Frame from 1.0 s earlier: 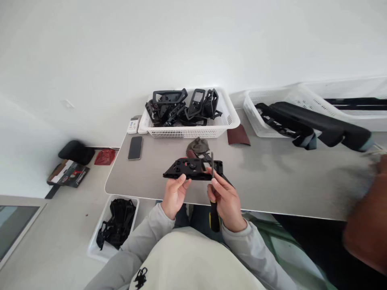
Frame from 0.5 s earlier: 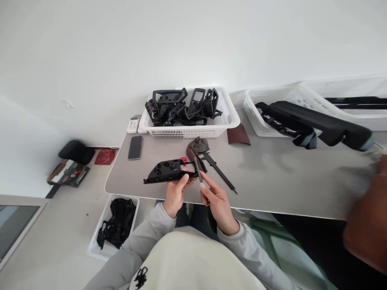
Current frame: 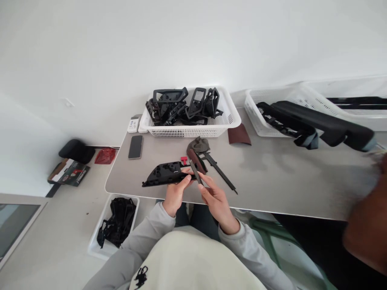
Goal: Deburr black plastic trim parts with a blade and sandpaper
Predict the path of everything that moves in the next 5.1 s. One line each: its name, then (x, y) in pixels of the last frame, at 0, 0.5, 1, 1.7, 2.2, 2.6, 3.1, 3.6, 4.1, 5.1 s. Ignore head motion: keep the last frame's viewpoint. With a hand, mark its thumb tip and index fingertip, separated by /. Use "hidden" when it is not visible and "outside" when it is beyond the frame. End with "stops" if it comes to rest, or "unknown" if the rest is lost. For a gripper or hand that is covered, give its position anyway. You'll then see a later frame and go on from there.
black plastic trim part: (169, 174) (165, 176) (164, 176) (174, 172) (180, 170) (170, 163) (170, 162) (184, 165) (188, 166) (170, 158)
black-handled deburring blade: (202, 188) (204, 189) (204, 189) (208, 189) (205, 187) (201, 186) (205, 192) (207, 184) (206, 182) (196, 195)
left hand: (190, 176)/(189, 170) (181, 174)/(182, 164) (181, 173)/(182, 165) (184, 174)/(183, 172) (194, 178)/(189, 174) (182, 170)/(181, 169) (178, 168)/(177, 167) (185, 172)/(184, 168) (188, 173)/(182, 163) (179, 171)/(179, 165)
right hand: (199, 184)/(193, 171) (201, 189)/(194, 176) (201, 189)/(194, 176) (205, 182)/(198, 169) (202, 183)/(197, 172) (200, 189)/(193, 177) (202, 192)/(193, 180) (205, 183)/(198, 172) (204, 182)/(199, 174) (195, 194)/(187, 181)

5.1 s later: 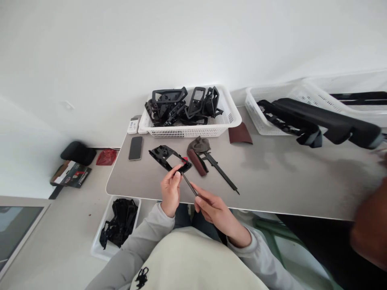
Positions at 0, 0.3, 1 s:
black plastic trim part: (170, 159) (171, 159) (197, 169)
black-handled deburring blade: (197, 196) (197, 196) (216, 194)
left hand: (179, 172)/(179, 166) (179, 171)/(179, 167) (195, 195)/(189, 191)
right hand: (195, 196)/(188, 182) (195, 195)/(187, 182) (212, 177)/(208, 164)

